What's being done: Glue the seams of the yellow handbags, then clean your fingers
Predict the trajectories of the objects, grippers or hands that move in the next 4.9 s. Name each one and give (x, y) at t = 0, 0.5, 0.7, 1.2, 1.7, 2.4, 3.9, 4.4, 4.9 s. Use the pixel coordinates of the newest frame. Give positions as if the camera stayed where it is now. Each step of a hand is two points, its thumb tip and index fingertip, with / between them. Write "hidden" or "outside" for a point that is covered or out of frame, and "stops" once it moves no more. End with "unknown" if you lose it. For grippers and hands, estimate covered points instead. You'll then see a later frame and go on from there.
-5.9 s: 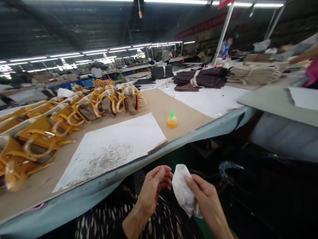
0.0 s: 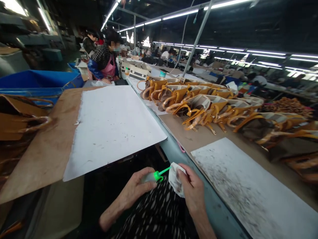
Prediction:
white wiping cloth: (176, 179) (213, 202) (227, 217) (232, 229) (236, 231) (235, 237) hidden hidden (281, 215)
clear squeeze bottle with green nozzle: (151, 178) (187, 184) (197, 191) (205, 198) (212, 203) (209, 204) (127, 129) (117, 130) (122, 133)
left hand: (157, 184)/(157, 177) (188, 190)/(191, 182) (197, 195)/(200, 189) (207, 207)/(204, 203) (214, 210)/(207, 209) (212, 208)/(204, 209) (133, 132)/(128, 125) (122, 133)/(117, 128) (163, 157)/(159, 149)
right hand: (178, 169)/(176, 166) (220, 193)/(212, 187) (235, 208)/(224, 197) (247, 219)/(234, 211) (245, 220)/(236, 211) (240, 219)/(230, 212) unknown

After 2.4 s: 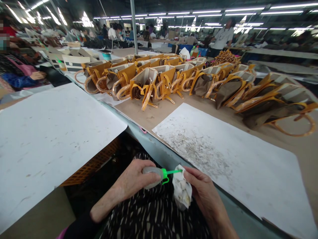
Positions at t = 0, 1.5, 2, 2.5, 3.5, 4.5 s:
white wiping cloth: (182, 187) hidden hidden (210, 152) (210, 142) (213, 166)
clear squeeze bottle with green nozzle: (155, 175) (58, 140) (51, 147) (56, 148) stops
left hand: (159, 177)/(157, 180) (61, 142)/(55, 135) (58, 147)/(49, 144) (94, 156)/(95, 148) (182, 100)/(196, 97) (192, 110)/(206, 112)

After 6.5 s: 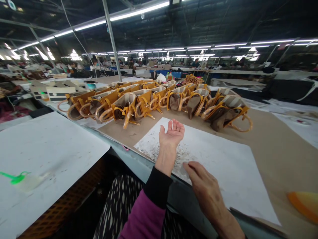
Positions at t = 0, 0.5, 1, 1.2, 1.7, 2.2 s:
white wiping cloth: (184, 170) (178, 164) (168, 172) (168, 171) (167, 174) (172, 172)
left hand: (162, 127)/(169, 122) (155, 120)/(161, 113) (145, 114)/(154, 108) (148, 115)/(155, 108) stops
right hand: (194, 175)/(182, 166) (187, 169)/(177, 162) (179, 175)/(167, 173) (179, 174)/(167, 171) (177, 180)/(166, 173) (181, 181)/(168, 175)

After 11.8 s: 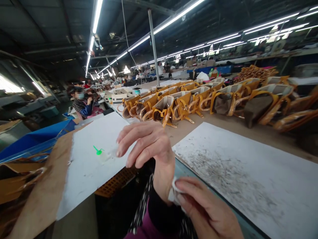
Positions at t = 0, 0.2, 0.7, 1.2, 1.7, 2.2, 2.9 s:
white wiping cloth: (174, 193) (191, 198) (191, 173) (179, 169) (174, 172) (185, 167) (174, 165)
right hand: (180, 202)/(171, 189) (196, 187)/(190, 180) (200, 162)/(203, 156) (183, 160)/(179, 156) (180, 176)/(172, 166) (191, 165)/(179, 155) (187, 170)/(176, 159)

